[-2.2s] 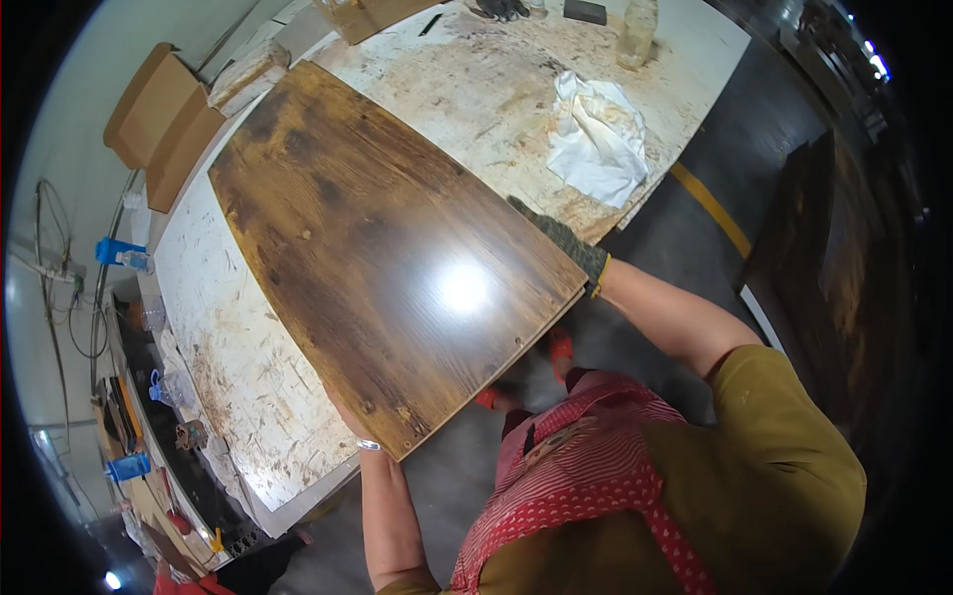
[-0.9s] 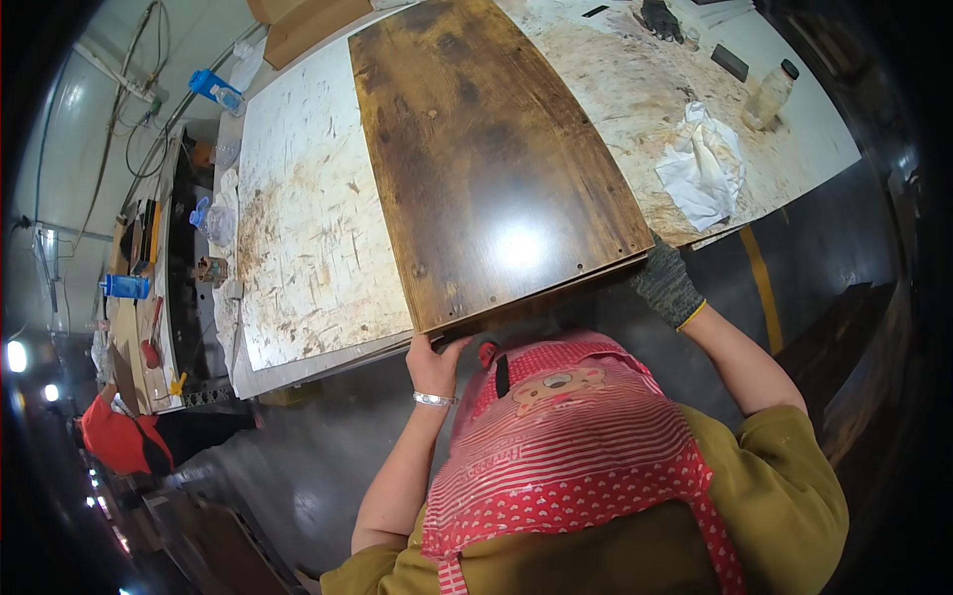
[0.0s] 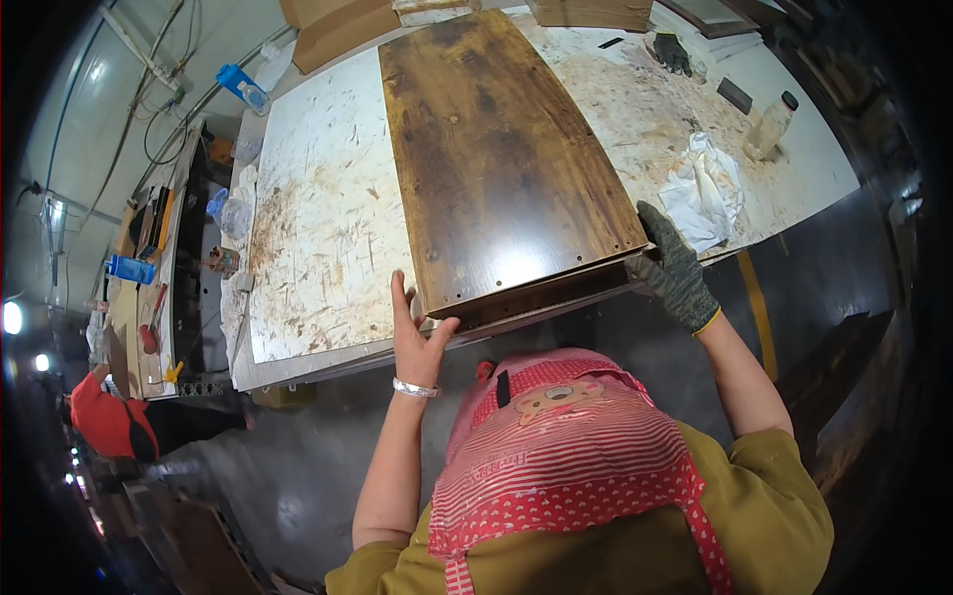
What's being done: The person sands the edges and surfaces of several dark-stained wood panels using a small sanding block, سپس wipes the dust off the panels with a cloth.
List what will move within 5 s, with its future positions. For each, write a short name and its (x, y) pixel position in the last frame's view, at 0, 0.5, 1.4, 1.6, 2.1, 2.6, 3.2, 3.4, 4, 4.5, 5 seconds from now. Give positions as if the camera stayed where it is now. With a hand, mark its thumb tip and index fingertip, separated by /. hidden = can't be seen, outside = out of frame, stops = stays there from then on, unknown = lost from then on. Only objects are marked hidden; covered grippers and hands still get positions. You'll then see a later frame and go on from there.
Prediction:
stack of dark-stained wood panels: (503, 173) (492, 160) (491, 157) (490, 156) (492, 157) (490, 158) (488, 152) (488, 152) (487, 149) (486, 142) (482, 142)
left hand: (454, 314)/(406, 276) (443, 302)/(413, 265) (449, 311)/(416, 277) (448, 307)/(417, 275) (451, 310)/(427, 284) (456, 312)/(436, 288) (452, 305)/(428, 286) (451, 305)/(426, 284) (464, 326)/(428, 296) (413, 260)/(382, 235) (432, 229)/(403, 205)
right hand: (622, 263)/(638, 214) (612, 244)/(626, 201) (611, 262)/(623, 219) (612, 263)/(625, 222) (610, 269)/(622, 236) (610, 272)/(619, 238) (604, 262)/(616, 237) (607, 263)/(618, 235) (608, 283)/(619, 251) (604, 214)/(617, 177) (585, 197)/(600, 158)

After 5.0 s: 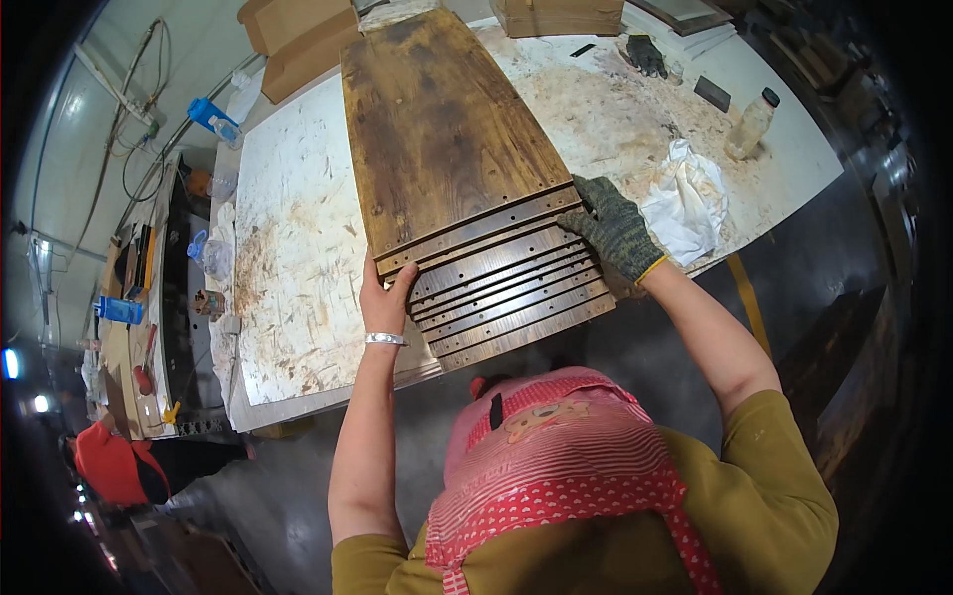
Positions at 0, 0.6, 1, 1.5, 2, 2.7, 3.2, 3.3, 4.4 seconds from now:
stack of dark-stained wood panels: (456, 171) (451, 170) (455, 166) (454, 167) (452, 165) (448, 137) stops
small sanding block: (229, 324) (229, 324) (229, 324) (229, 324) (229, 324) (229, 324) hidden hidden (235, 291)
crumpled white cloth: (686, 202) (686, 202) (686, 202) (686, 202) (686, 202) (695, 182) stops
left hand: (412, 265)/(381, 242) (394, 255)/(371, 243) (415, 293)/(379, 264) (422, 300)/(391, 275) (423, 311)/(407, 287) (413, 321)/(406, 306) (399, 355)/(397, 346) (390, 358)/(389, 350) (210, 304)/(207, 308)
right hand: (565, 221)/(578, 178) (559, 192)/(566, 165) (574, 221)/(583, 184) (575, 245)/(585, 214) (580, 258)/(590, 226) (667, 233)/(666, 201) (620, 211)/(615, 179) (618, 201)/(615, 168) (234, 289)/(236, 292)

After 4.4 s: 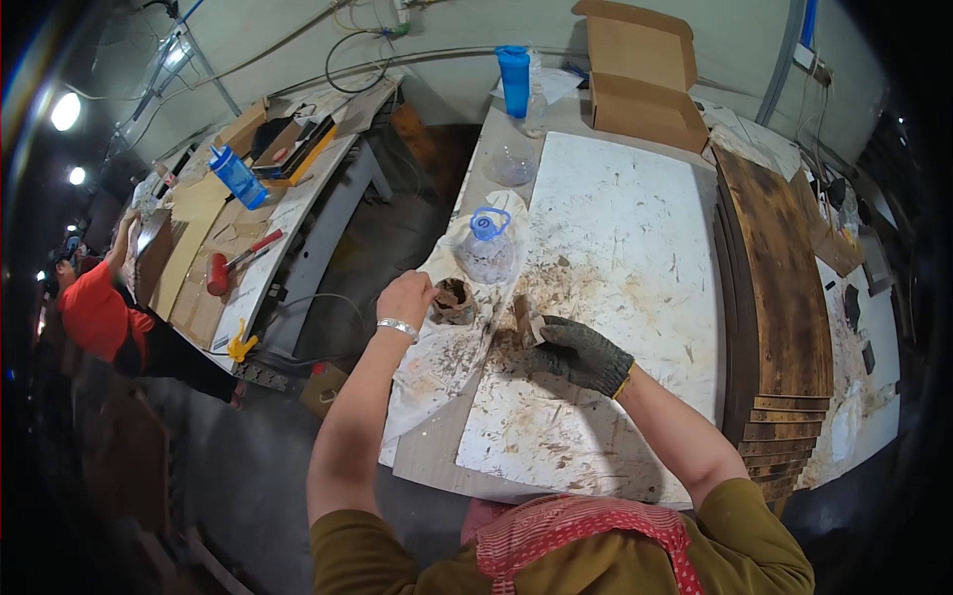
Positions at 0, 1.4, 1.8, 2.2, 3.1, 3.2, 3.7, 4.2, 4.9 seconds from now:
small sanding block: (527, 324) (479, 293) (476, 299) (475, 306) (477, 300) (473, 304) (470, 300) (449, 287) (482, 285)
small wooden-handled brush: (439, 293) (425, 282) (444, 308) (442, 305) (452, 312) (451, 312) (448, 310) (434, 315) (437, 300)
left hand: (436, 293)/(425, 294) (398, 277)/(401, 282) (427, 314)/(428, 318) (423, 321)/(424, 323) (432, 335)/(433, 336) (435, 331)/(436, 334) (432, 324)/(433, 330) (427, 316)/(423, 321) (427, 293)/(420, 294)
right hand: (544, 329)/(528, 327) (504, 286)/(491, 289) (504, 296)/(478, 304) (502, 304)/(473, 313) (497, 300)/(472, 306) (495, 303)/(470, 309) (493, 295)/(466, 302) (462, 316)/(466, 285) (492, 290)/(488, 280)

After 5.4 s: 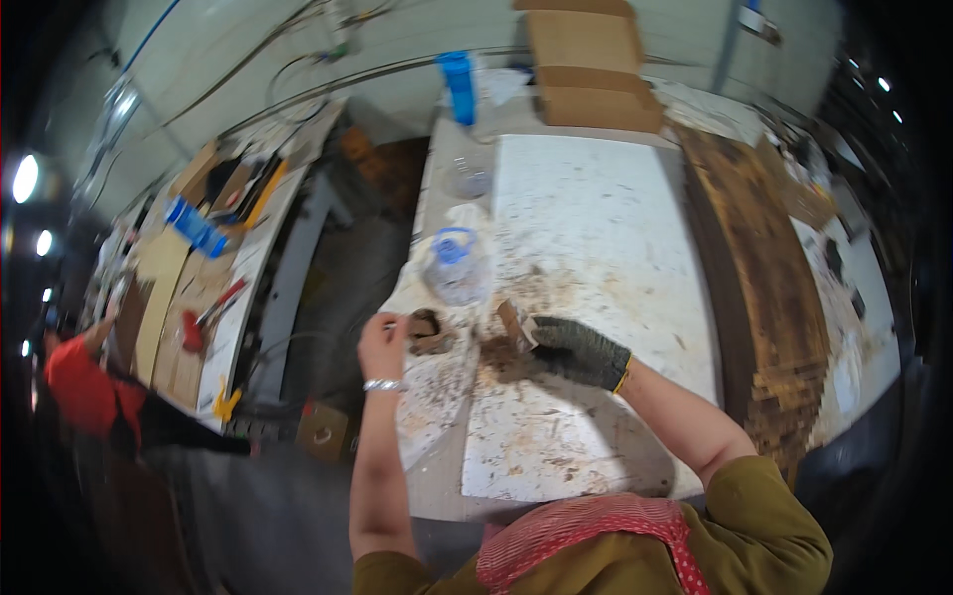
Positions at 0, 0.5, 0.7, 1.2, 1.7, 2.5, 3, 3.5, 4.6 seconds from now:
small sanding block: (515, 324) (722, 425) (793, 468) (798, 462) (779, 470) (801, 451) (785, 457) (786, 465) (705, 488)
left hand: (398, 322)/(389, 316) (600, 322)/(599, 320) (713, 305)/(721, 292) (726, 289)/(733, 285) (730, 289)/(736, 285) (729, 294)/(734, 286) (731, 298)/(736, 289) (726, 295)/(733, 286) (729, 303)/(739, 289)
right hand: (537, 328)/(518, 332) (733, 450)/(701, 434) (792, 476)/(799, 464) (790, 476)/(804, 461) (772, 483)/(788, 465) (795, 464)/(808, 451) (781, 470)/(793, 455) (775, 479)/(792, 459) (708, 500)/(719, 476)

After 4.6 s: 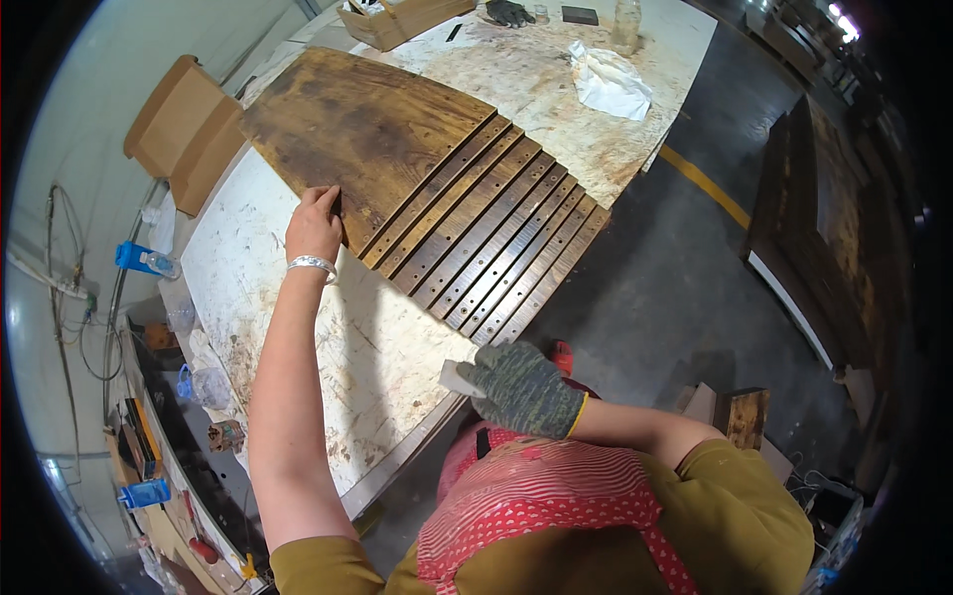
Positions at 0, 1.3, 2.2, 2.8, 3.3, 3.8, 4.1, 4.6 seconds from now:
small sanding block: (462, 379) (561, 220) (583, 171) (551, 202) (551, 218) (479, 308) (540, 255) (581, 176)
right hand: (482, 385)/(472, 353) (571, 242)/(570, 209) (594, 192)/(593, 160) (561, 225)/(563, 192) (559, 240)/(562, 209) (496, 321)/(486, 300) (541, 279)/(544, 244) (592, 191)/(599, 163)

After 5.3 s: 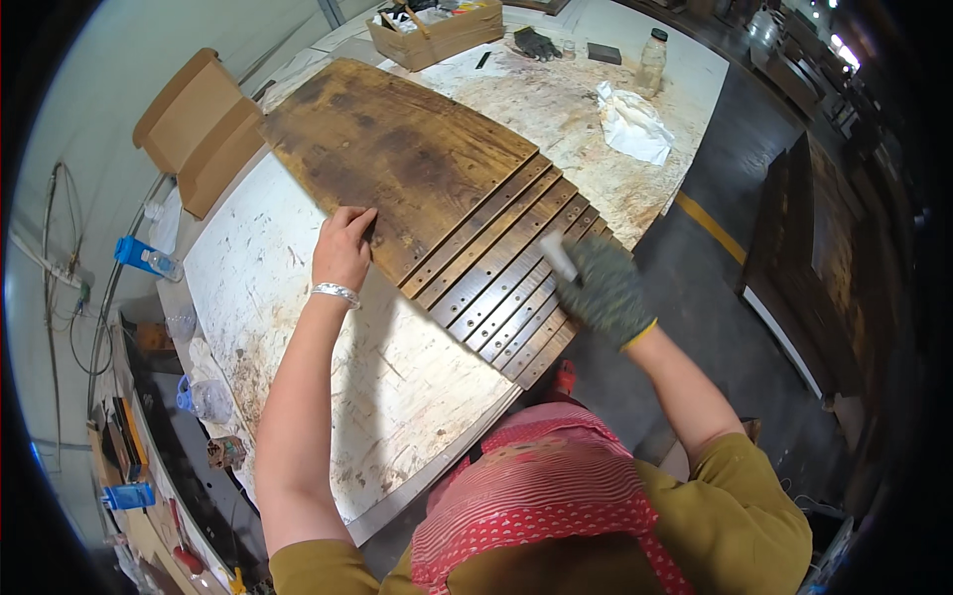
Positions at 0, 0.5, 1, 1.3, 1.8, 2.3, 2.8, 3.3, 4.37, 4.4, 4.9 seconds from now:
small sanding block: (558, 256) (460, 319) (515, 269) (592, 192) (555, 219) (584, 178) (565, 185) (424, 296) (463, 226) (452, 245) (395, 292)
left hand: (359, 239)/(370, 213) (360, 236)/(375, 210) (357, 238)/(372, 213) (350, 239)/(365, 218) (348, 245)/(365, 219) (346, 240)/(362, 214) (344, 226)/(362, 203) (347, 225)/(367, 201) (340, 232)/(362, 208) (340, 231)/(362, 207) (346, 227)/(367, 204)
right hand: (565, 272)/(572, 252) (487, 338)/(486, 303) (532, 291)/(528, 256) (587, 214)/(593, 180) (572, 241)/(569, 212) (589, 198)/(594, 168) (571, 204)/(576, 177) (448, 326)/(434, 290) (493, 227)/(471, 192) (476, 247)/(444, 213) (417, 316)/(412, 288)

